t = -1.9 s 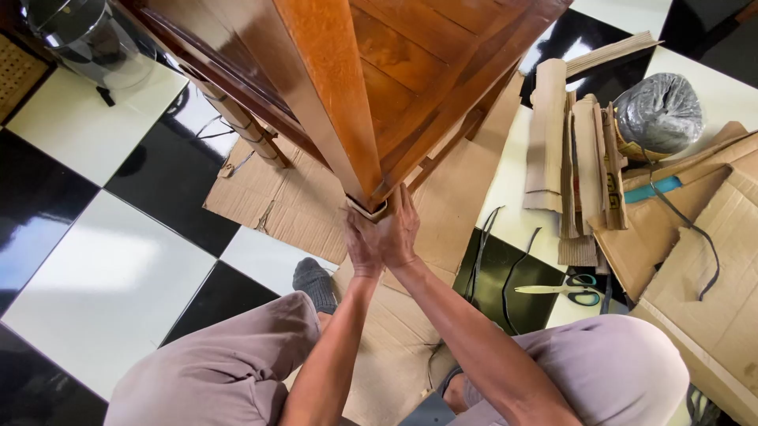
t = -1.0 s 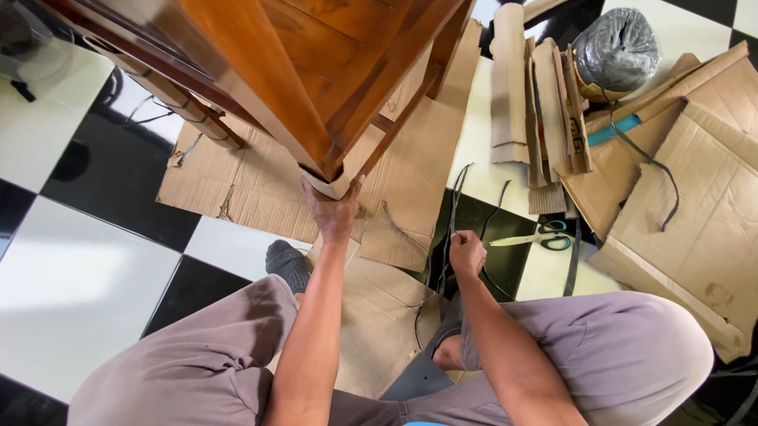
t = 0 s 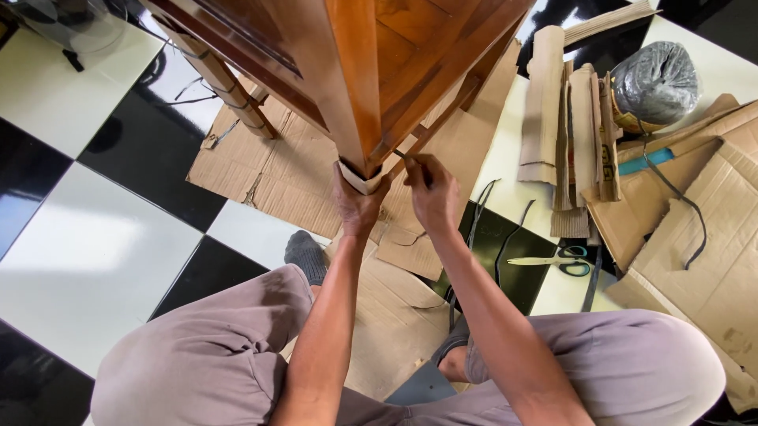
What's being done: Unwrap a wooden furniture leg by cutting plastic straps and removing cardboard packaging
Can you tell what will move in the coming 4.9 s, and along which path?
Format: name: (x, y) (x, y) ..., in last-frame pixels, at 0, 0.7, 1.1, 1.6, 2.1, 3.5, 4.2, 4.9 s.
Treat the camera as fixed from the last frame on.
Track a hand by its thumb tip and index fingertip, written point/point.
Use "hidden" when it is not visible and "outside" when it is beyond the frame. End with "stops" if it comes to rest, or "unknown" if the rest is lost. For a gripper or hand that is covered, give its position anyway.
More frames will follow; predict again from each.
black plastic strap: (419, 189) (328, 169) (317, 174) (317, 196) (338, 196) (368, 199) (373, 201) (373, 207)
left hand: (394, 177)/(360, 166) (385, 200)/(351, 153) (333, 172)/(341, 156) (300, 191)/(311, 175) (345, 191)/(348, 176) (391, 220)/(386, 217) (367, 213)/(363, 203) (358, 194)/(358, 191)
right hand: (407, 162)/(405, 164) (347, 198)/(356, 163) (345, 195)/(358, 168) (346, 186)/(371, 162) (351, 192)/(384, 172) (375, 198)/(374, 203) (377, 207)/(382, 199) (392, 221)/(386, 221)

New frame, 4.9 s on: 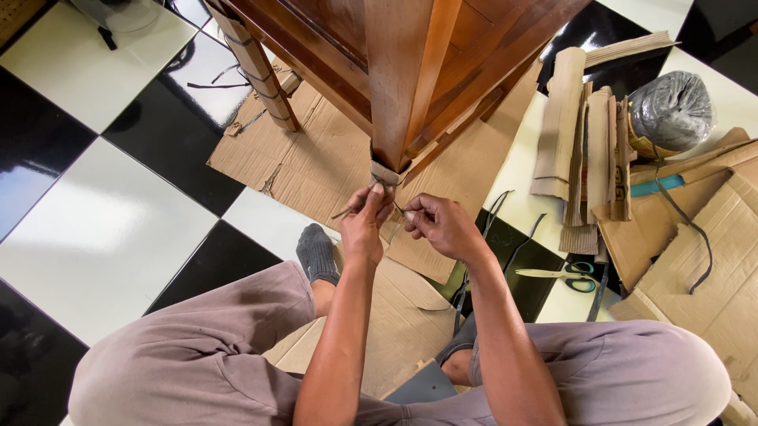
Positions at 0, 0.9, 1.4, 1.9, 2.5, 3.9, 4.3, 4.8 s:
black plastic strap: (392, 202) (384, 191) (387, 190) (379, 184) (387, 186) (387, 186) (394, 191) (396, 197)
left hand: (379, 189)/(378, 186) (384, 199)/(383, 193) (380, 189)/(388, 187) (385, 201)/(392, 186) (369, 188)/(371, 193) (348, 182)/(362, 209) (380, 203)/(390, 218) (400, 205)/(404, 211)
right hand: (411, 218)/(404, 218) (396, 202)/(388, 191) (399, 192)/(397, 199) (399, 201)/(396, 205) (403, 192)/(404, 189) (404, 181)/(400, 183) (412, 194)/(410, 197) (401, 221)/(398, 222)

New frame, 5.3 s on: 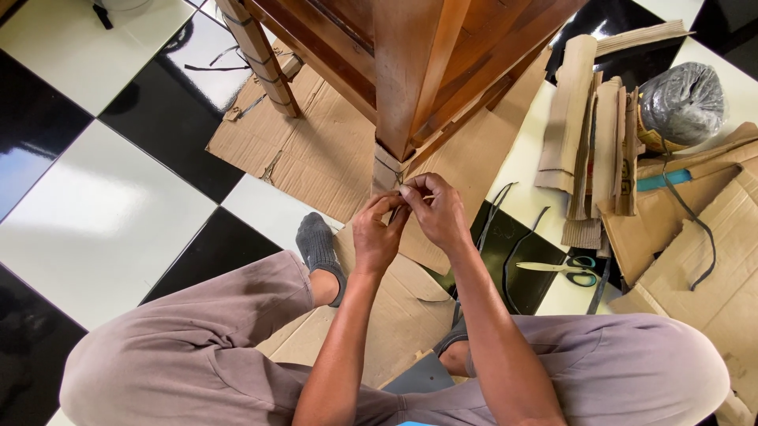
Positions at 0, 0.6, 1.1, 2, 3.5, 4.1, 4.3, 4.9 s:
black plastic strap: (397, 181) (393, 185) (398, 178) (401, 174) (393, 172) (391, 172) stops
black plastic strap: (490, 214) (490, 214) (490, 214) (490, 214) (490, 214) (490, 214) (490, 214) (481, 234)
left hand: (410, 207)/(409, 205) (390, 195)/(389, 196) (397, 179)/(397, 184) (395, 185)/(390, 183) (367, 154)/(372, 161) (406, 186)/(397, 191) (396, 183)/(387, 186) (399, 201)/(392, 205)
right hand: (404, 191)/(406, 189) (401, 193)/(396, 192) (404, 186)/(402, 189) (401, 187)/(395, 184) (412, 192)/(411, 196) (405, 211)/(405, 212) (420, 216)/(419, 212) (473, 255)/(476, 246)

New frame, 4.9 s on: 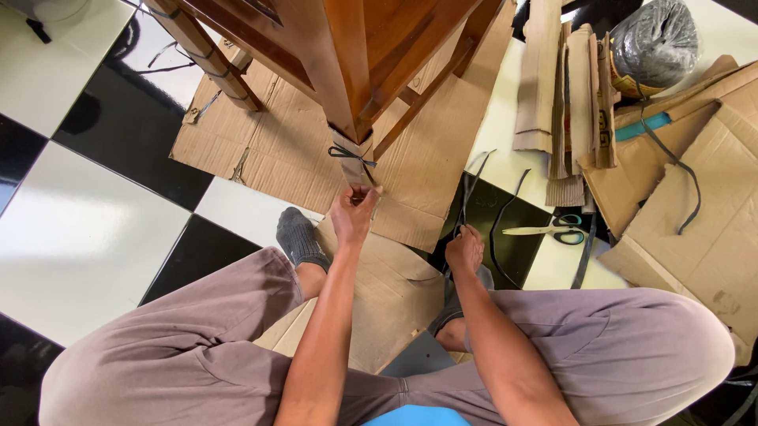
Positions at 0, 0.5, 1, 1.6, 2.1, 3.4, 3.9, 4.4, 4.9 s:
black plastic strap: (464, 213) (418, 213) (413, 230) (439, 203) (409, 194) (373, 179) (362, 177) (374, 174) (372, 175)
left hand: (376, 190)/(369, 195) (404, 210)/(404, 210) (396, 209)/(401, 205) (392, 196)/(330, 158) (380, 176)/(349, 132) (361, 170)/(337, 154) (345, 170)/(346, 179) (363, 180)/(371, 181) (364, 181)/(370, 182)
right hand: (461, 235)/(463, 225) (413, 209)/(414, 200) (404, 222)/(407, 207) (437, 187)/(433, 192) (403, 142)/(398, 144) (352, 170)/(370, 154) (359, 173)/(377, 162) (366, 174)/(381, 154) (388, 156)/(381, 150)

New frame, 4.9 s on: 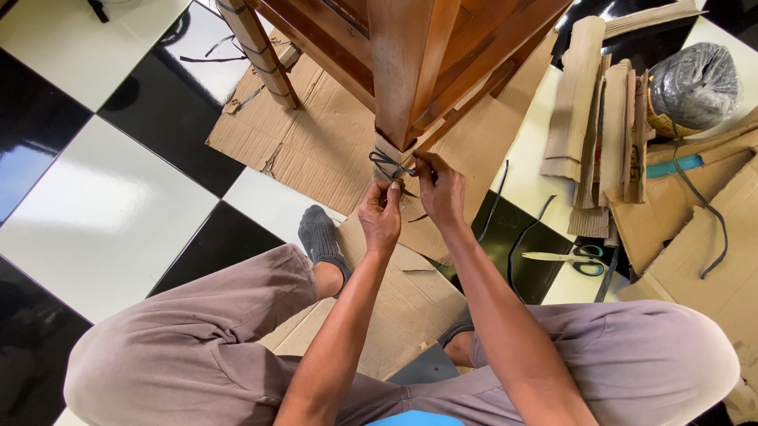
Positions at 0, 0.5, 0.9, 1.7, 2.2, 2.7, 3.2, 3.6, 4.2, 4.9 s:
black plastic strap: (407, 179) (407, 181) (403, 196) (394, 207) (389, 185) (383, 187) (383, 175) stops
left hand: (392, 185)/(398, 186) (400, 185)/(404, 188) (404, 188)/(402, 188) (403, 197)/(399, 189) (384, 187)/(386, 191) (377, 173)/(385, 179) (366, 167)/(385, 175) (395, 190)/(389, 185) (379, 175)/(384, 180) (375, 181)/(373, 177)
right hand: (419, 162)/(412, 156) (413, 185)/(410, 186) (406, 205)/(402, 211) (398, 183)/(399, 182) (396, 193)/(391, 183) (395, 182)/(391, 186) (394, 182)/(393, 187) (394, 187)/(391, 187) (399, 182)/(394, 189) (397, 191)/(394, 190)

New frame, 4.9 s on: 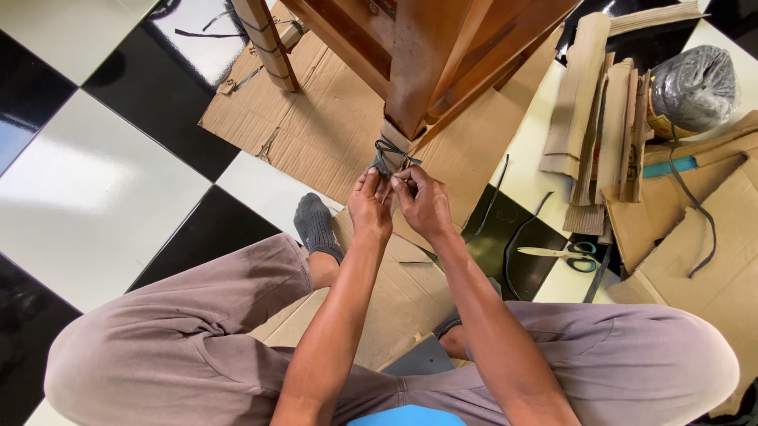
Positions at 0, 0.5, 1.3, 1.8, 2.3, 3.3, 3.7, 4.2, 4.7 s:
black plastic strap: (385, 169) (382, 177) (390, 171) (400, 174) (398, 173) (397, 168) (403, 165) (406, 170) (410, 163)
left hand: (375, 171)/(373, 168) (357, 165)/(358, 166) (351, 166)/(353, 171) (378, 175)/(384, 182) (379, 171)/(386, 176) (393, 176)/(396, 178) (396, 174)/(402, 172) (399, 172)/(400, 175) (399, 172)/(405, 171)
right hand: (398, 183)/(395, 181) (398, 180)/(403, 170) (415, 170)/(414, 167) (417, 171)/(416, 168) (405, 181)/(401, 178) (401, 180)/(399, 183) (406, 178)/(406, 180) (407, 175)/(410, 175) (410, 177)/(409, 170)

